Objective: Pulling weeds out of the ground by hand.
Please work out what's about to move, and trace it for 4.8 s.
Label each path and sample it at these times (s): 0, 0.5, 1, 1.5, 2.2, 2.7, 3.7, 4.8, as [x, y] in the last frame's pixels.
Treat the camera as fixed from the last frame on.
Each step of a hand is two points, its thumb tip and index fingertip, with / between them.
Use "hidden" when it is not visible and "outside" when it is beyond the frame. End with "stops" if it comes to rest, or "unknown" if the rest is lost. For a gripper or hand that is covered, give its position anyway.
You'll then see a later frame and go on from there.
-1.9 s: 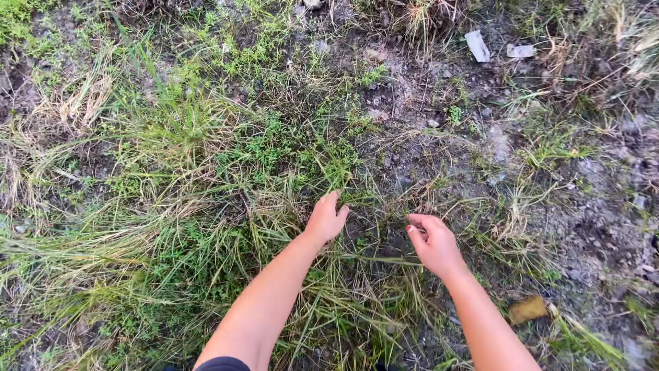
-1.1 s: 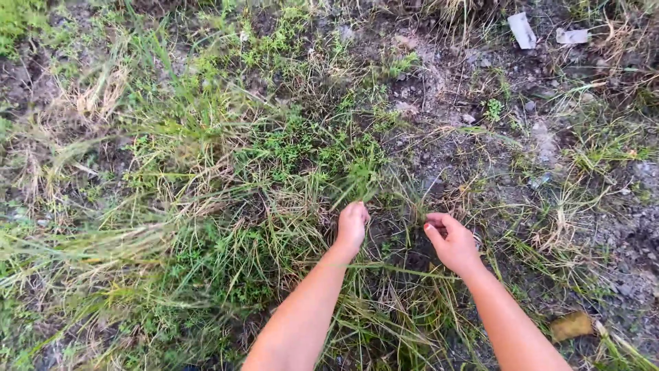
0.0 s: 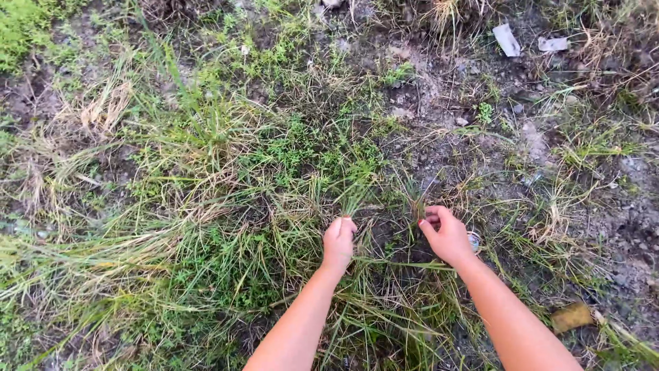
grass clump with muddy roots: [416, 204] [408, 212] [402, 202] [400, 199] [449, 204] [418, 206] [452, 196] [456, 177]
left hand: [349, 221]/[355, 232] [340, 211]/[351, 217] [345, 211]/[356, 219] [348, 211]/[358, 219] [356, 211]/[366, 220] [359, 213]/[370, 221] [359, 211]/[370, 220] [353, 210]/[362, 217]
right hand: [421, 223]/[426, 212] [422, 213]/[417, 220] [398, 218]/[398, 219] [398, 211]/[394, 220] [453, 206]/[447, 214] [412, 227]/[420, 211] [449, 211]/[445, 215] [448, 187]/[453, 181]

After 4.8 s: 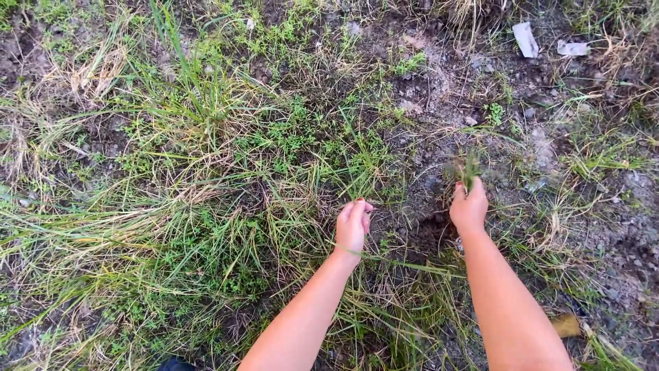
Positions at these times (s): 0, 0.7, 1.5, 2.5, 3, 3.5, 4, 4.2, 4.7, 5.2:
green grass tuft: [360, 187] [358, 185] [353, 188] [350, 187] [352, 187] [354, 177] [362, 165] [370, 160] [382, 158] [359, 174]
grass clump with muddy roots: [467, 175] [482, 174] [415, 190] [425, 187] [410, 182] [383, 194] [404, 190] [434, 200] [455, 195] [460, 185]
left hand: [362, 201]/[371, 209] [361, 201]/[367, 208] [359, 202]/[363, 207] [359, 202]/[359, 208] [360, 202]/[361, 207] [360, 197]/[361, 194] [368, 184]/[356, 164] [382, 183]/[367, 161] [380, 174]/[380, 182] [361, 193]/[363, 200]
right hand: [458, 185]/[464, 179] [477, 185]/[474, 187] [408, 216]/[418, 197] [418, 201]/[415, 200] [405, 198]/[410, 192] [396, 212]/[390, 202] [402, 201]/[398, 194] [421, 210]/[419, 203] [444, 203]/[437, 206] [444, 195]/[440, 197]

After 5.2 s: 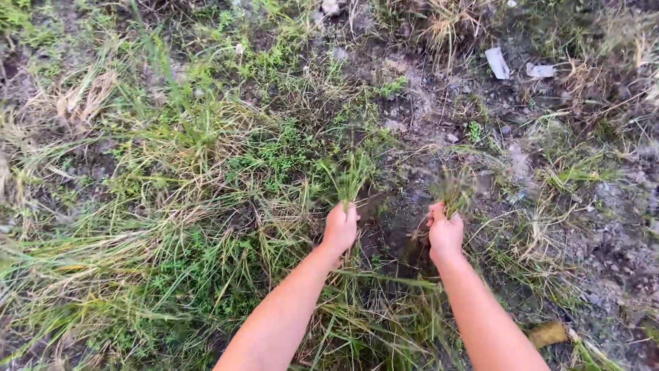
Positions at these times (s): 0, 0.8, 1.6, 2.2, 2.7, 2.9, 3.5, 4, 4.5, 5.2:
green grass tuft: [350, 185] [331, 182] [328, 184] [325, 184] [322, 187] [322, 188] [308, 190] [299, 192] [299, 190] [307, 189]
grass clump with muddy roots: [450, 196] [435, 122] [473, 142] [382, 170] [364, 180] [361, 184] [390, 196] [343, 241] [378, 190] [400, 211]
left hand: [352, 205]/[355, 211] [339, 197]/[347, 207] [337, 196]/[346, 208] [337, 196]/[345, 207] [334, 197]/[343, 209] [334, 198]/[343, 209] [319, 197]/[328, 208] [311, 200]/[320, 211] [312, 198]/[321, 208] [319, 200]/[328, 211]
right hand: [435, 205]/[431, 208] [427, 136]/[434, 134] [461, 153]/[461, 156] [387, 205]/[386, 180] [379, 198]/[376, 195] [378, 201]/[373, 198] [396, 206]/[391, 197] [363, 233]/[353, 223] [369, 198]/[367, 205] [423, 201]/[423, 210]

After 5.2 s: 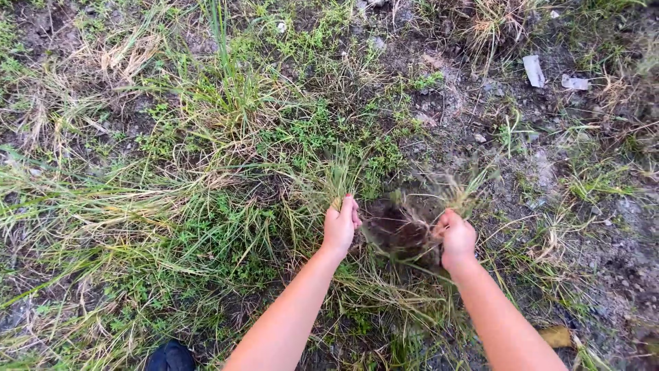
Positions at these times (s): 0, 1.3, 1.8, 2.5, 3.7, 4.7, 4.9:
green grass tuft: [339, 184] [354, 192] [391, 181] [445, 159] stops
grass clump with muddy roots: [432, 214] [492, 209] [454, 192] stops
small bunch of green weeds: hidden hidden hidden hidden [523, 248] [577, 285] [573, 283]
left hand: [349, 196]/[356, 209] [369, 217]/[344, 200] [406, 201]/[392, 191] [448, 202]/[434, 171] [449, 253]/[455, 250] [487, 271]/[490, 269] [473, 263]/[480, 265]
right hand: [447, 212]/[447, 220] [489, 194]/[484, 204] [510, 187]/[514, 173] [568, 243]/[572, 230] [521, 248]/[509, 250] [581, 287]/[564, 292] [579, 284]/[561, 289]

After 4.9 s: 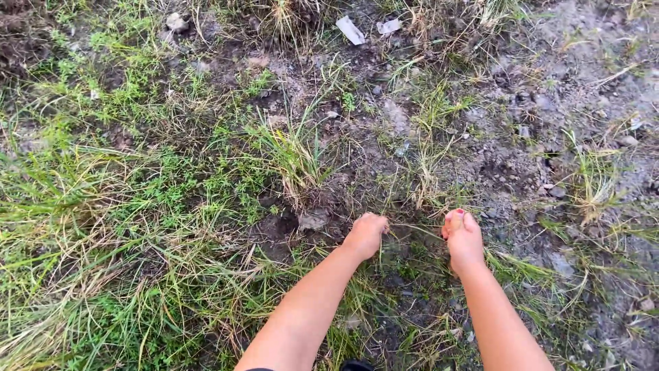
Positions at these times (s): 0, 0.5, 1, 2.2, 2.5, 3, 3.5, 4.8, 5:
bunch of yellow-green grass blades: hidden hidden hidden [366, 247] [356, 233] [320, 233] [319, 232] [337, 221] [303, 206]
small bunch of green weeds: [453, 209] [417, 199] [377, 199] [383, 223] [387, 229] [362, 252] [369, 234] [368, 234] [356, 250]
left hand: [378, 232]/[384, 231] [356, 228]/[361, 230] [295, 221]/[302, 223] [360, 249]/[361, 249] [354, 238]/[350, 246] [320, 241]/[325, 250] [322, 251]/[323, 248] [338, 233]/[340, 240] [312, 225]/[318, 235]
right hand: [457, 208]/[448, 219] [414, 203]/[410, 200] [382, 201]/[380, 197] [389, 219]/[384, 220] [388, 246]/[383, 233] [372, 257]/[367, 243] [369, 238]/[368, 237] [372, 249]/[371, 230] [365, 249]/[359, 241]

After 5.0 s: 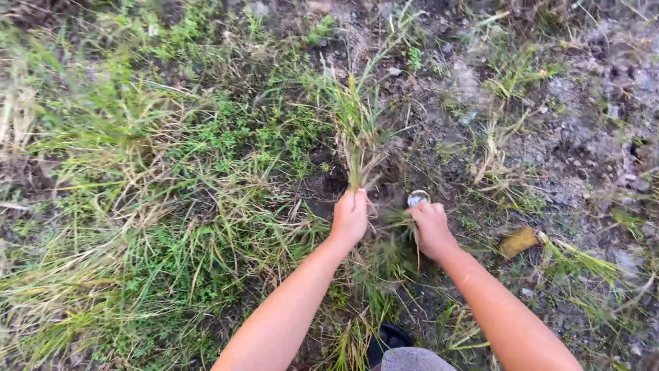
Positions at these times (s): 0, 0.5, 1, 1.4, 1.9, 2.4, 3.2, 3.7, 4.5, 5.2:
bunch of yellow-green grass blades: [356, 170] [328, 164] [346, 129] [349, 103] [355, 122] stops
small bunch of green weeds: [404, 222] [420, 196] [422, 146] [375, 106] [380, 126] stops
tuft of pale dry and green grass: [490, 158] [490, 158] [490, 158] [490, 158] [490, 158] [490, 158] [490, 158] [490, 158] [491, 162] [472, 164]
left hand: [362, 190]/[366, 201] [338, 177]/[345, 187] [358, 151]/[363, 155] [361, 127]/[352, 120] [362, 139]/[328, 117] [449, 215]/[447, 190] [425, 205]/[427, 197] [420, 205]/[420, 196] [396, 212]/[393, 204] [375, 251]/[392, 238]
right hand: [411, 223]/[405, 214] [415, 206]/[418, 219] [418, 154]/[418, 170] [377, 134]/[386, 114] [414, 174]/[417, 160] [505, 211]/[521, 215] [514, 211]/[506, 214] [520, 201]/[512, 205] [485, 176]/[492, 189] [466, 180]/[474, 192]

